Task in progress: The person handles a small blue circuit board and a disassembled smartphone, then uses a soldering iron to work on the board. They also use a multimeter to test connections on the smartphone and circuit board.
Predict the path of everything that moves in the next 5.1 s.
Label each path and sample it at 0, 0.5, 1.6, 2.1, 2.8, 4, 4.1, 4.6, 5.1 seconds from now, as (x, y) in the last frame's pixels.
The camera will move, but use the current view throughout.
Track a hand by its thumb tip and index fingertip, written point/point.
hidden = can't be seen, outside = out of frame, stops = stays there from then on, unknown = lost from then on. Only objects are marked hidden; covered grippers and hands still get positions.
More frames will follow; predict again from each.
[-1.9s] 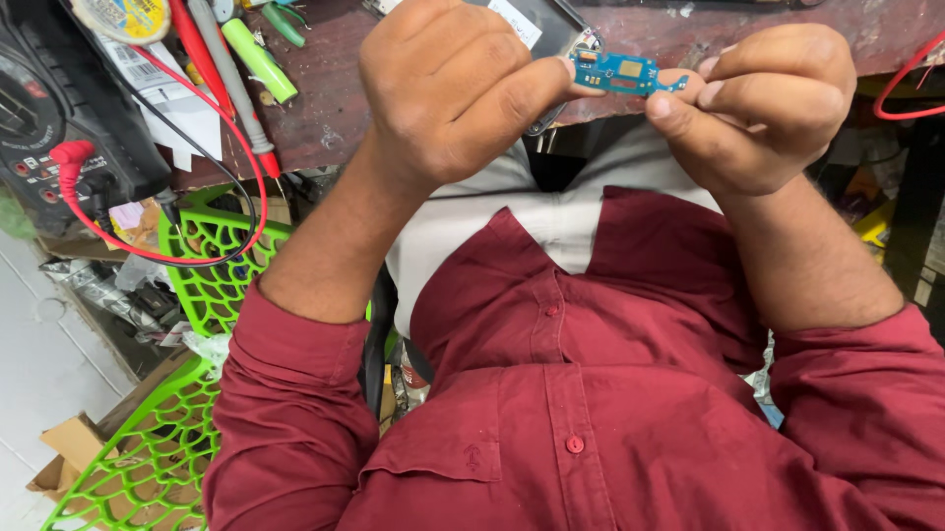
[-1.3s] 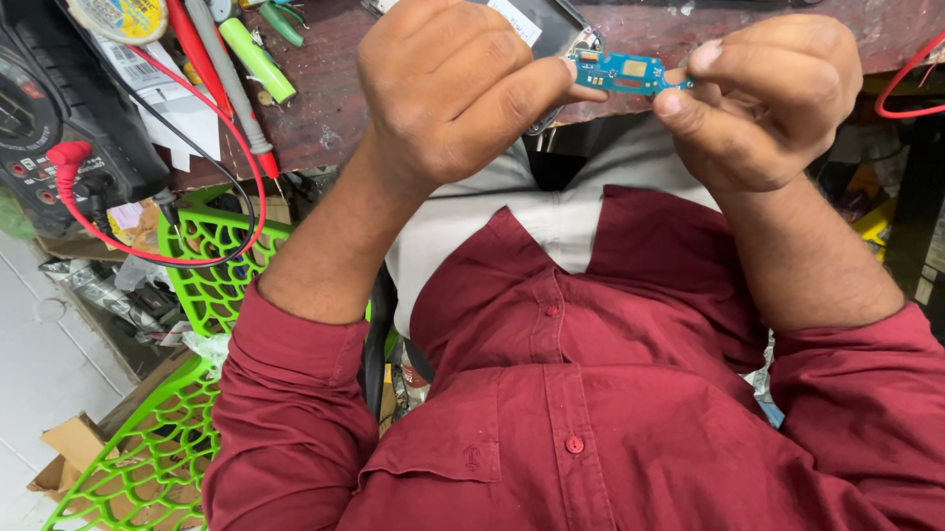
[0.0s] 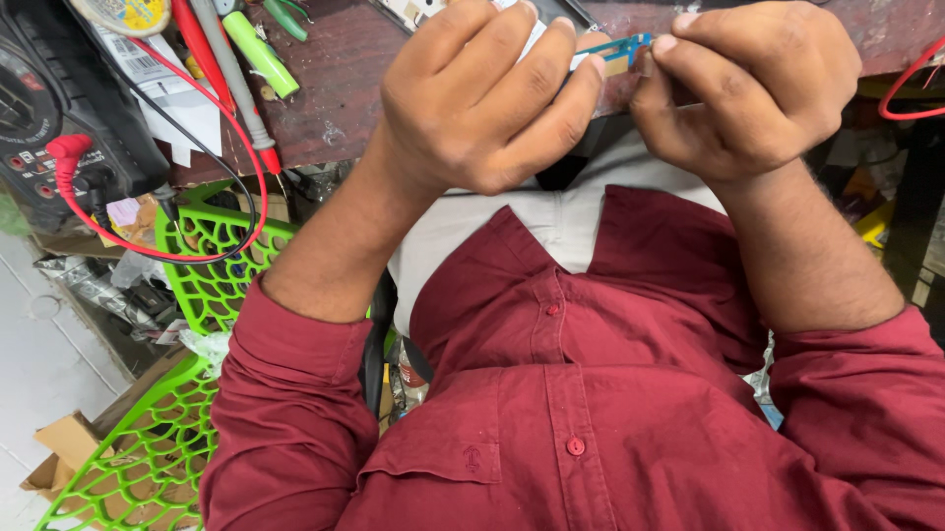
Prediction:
small blue circuit board: (617, 50) (602, 57) (609, 48) (618, 61) (594, 15) (610, 29) (609, 28) (615, 32) (620, 32)
left hand: (561, 62)/(576, 59) (550, 69)/(545, 80) (570, 62)/(567, 74) (579, 75)/(571, 93) (540, 23)/(544, 13) (585, 50)/(574, 13) (579, 50)/(573, 15) (588, 56)/(568, 28) (595, 52)/(577, 28)
right hand: (674, 42)/(668, 46) (649, 54)/(651, 55) (651, 41)/(675, 46) (735, 33)/(736, 42) (656, 28)/(670, 16) (643, 43)/(649, 3) (643, 45)/(648, 5) (640, 46)/(650, 9) (650, 49)/(656, 5)

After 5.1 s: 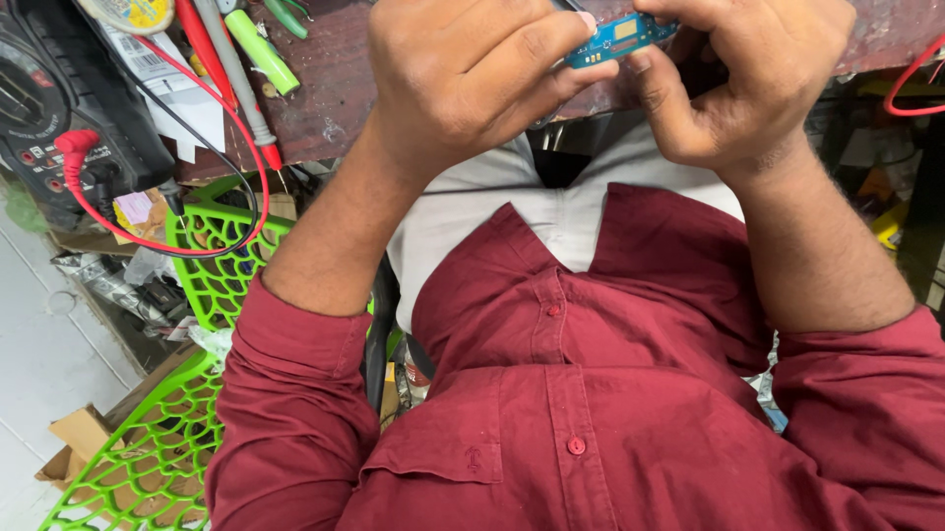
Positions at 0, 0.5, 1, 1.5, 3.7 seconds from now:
small blue circuit board: (619, 38) (609, 35) (619, 34) (612, 45) (529, 38)
left hand: (592, 58)/(572, 34) (593, 51)/(567, 33) (555, 39)/(572, 19) (562, 52)/(559, 48) unknown
right hand: (651, 55)/(657, 11) (667, 34)/(647, 14) (676, 23)/(658, 29) (679, 25)/(648, 34) (630, 27)/outside

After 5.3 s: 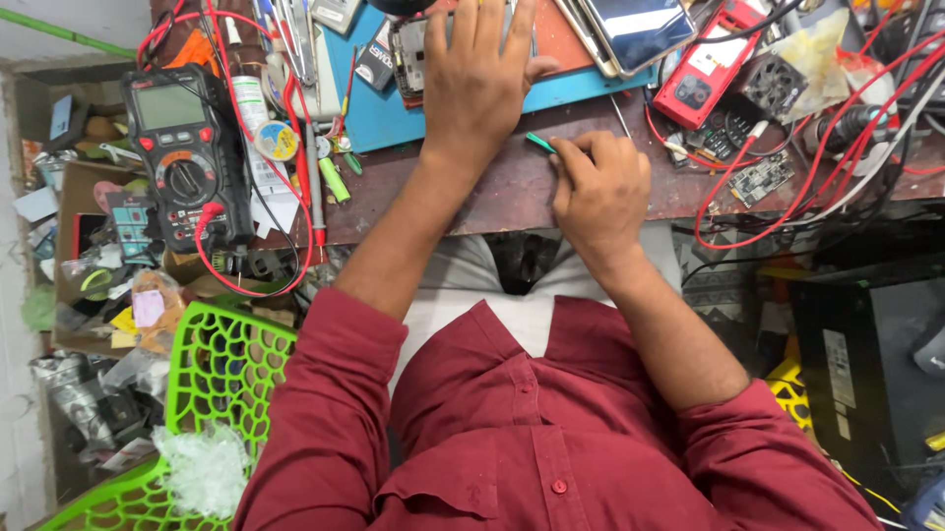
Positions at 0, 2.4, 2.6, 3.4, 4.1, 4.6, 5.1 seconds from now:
disassembled smartphone: (421, 59) (471, 56) stops
green pencil-like tool: (546, 146) (592, 28) stops
box bundled with white phone and blue charging module: hidden outside outside outside (524, 201) (524, 184) (527, 201)
left hand: (568, 58)/outside (592, 328)/(590, 302) (593, 332)/(591, 306) (609, 314)/(591, 286) (444, 194)/(427, 172) (520, 247)/(510, 179) (524, 251)/(478, 174)

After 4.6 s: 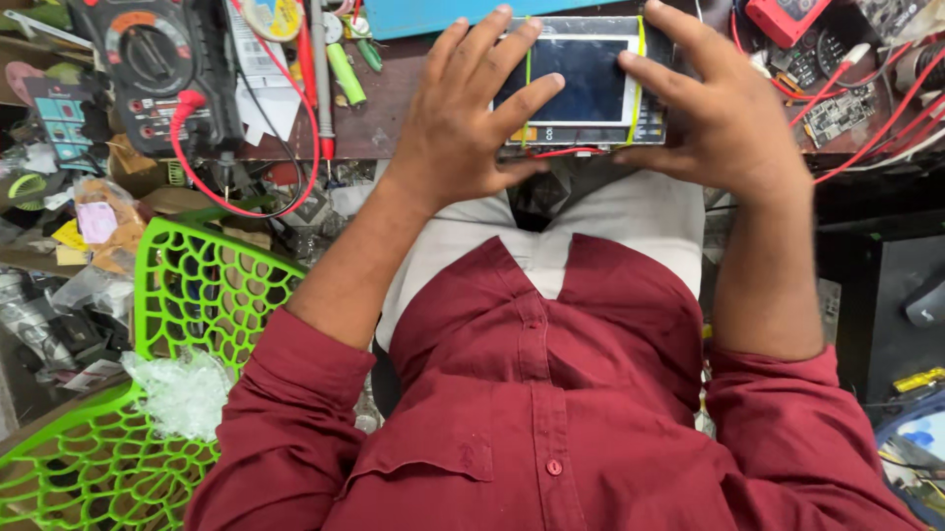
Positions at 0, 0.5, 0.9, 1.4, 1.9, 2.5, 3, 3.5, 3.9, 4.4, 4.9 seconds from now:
box bundled with white phone and blue charging module: (582, 84) (596, 101) (592, 109) (588, 92) (596, 82) (602, 75) (609, 68) (605, 75) (598, 69) stops
left hand: (549, 164)/(553, 80) (561, 167)/(524, 69) (569, 171)/(514, 59) (563, 146)/(500, 47) (556, 135)/(491, 38) (562, 125)/(482, 28) (556, 120)/(563, 67) (547, 143)/(558, 122) (504, 137)/(495, 75) (595, 203)/(614, 193) (627, 181)/(636, 142)
right hand: (626, 164)/(624, 61) (647, 135)/(659, 37) (683, 118)/(644, 60) (671, 136)/(653, 39) (647, 118)/(674, 21) (631, 125)/(710, 3) (605, 100)/(721, 15) (601, 107)/(694, 24) (607, 142)/(717, 4) (671, 125)/(741, 4) (642, 139)/(735, 37)

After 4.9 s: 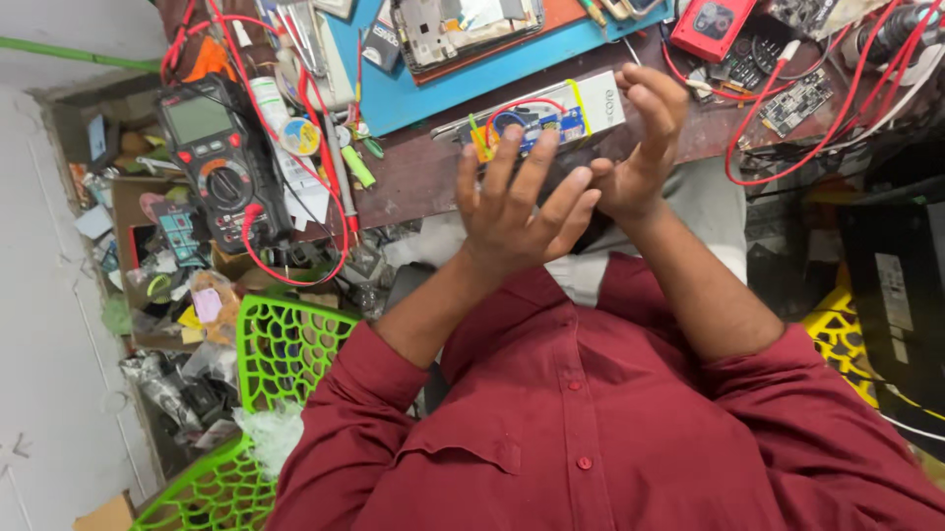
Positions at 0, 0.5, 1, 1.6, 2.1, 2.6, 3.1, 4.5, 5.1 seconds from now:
left hand: (590, 194)/(579, 165) (570, 162)/(546, 75) (625, 155)/(643, 37) outside outside outside outside unknown
right hand: (590, 161)/(639, 75) (608, 142)/(649, 42) (635, 114)/(675, 39) outside outside outside outside unknown

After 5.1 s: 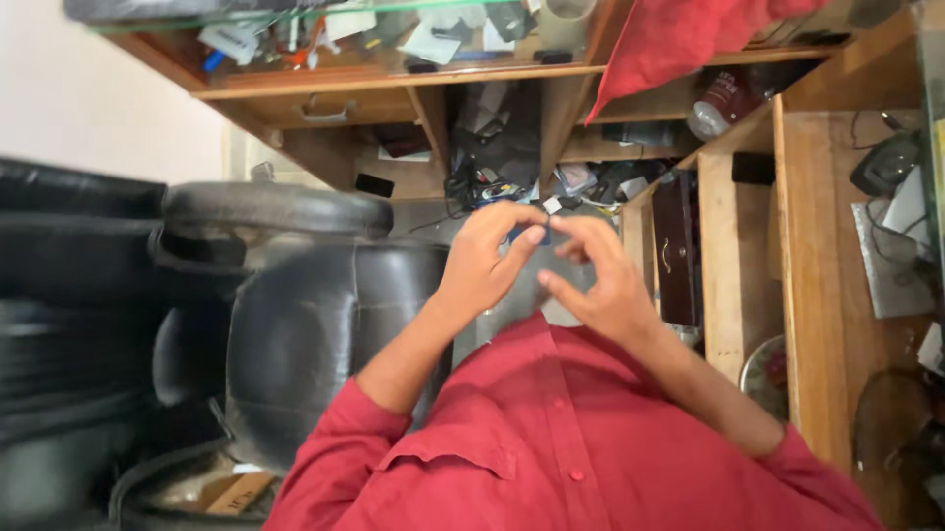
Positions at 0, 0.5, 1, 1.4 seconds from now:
left hand: (535, 237)/(535, 225) outside (476, 8)/outside (478, 21)/outside
right hand: (548, 279)/(559, 225) outside outside (557, 25)/outside

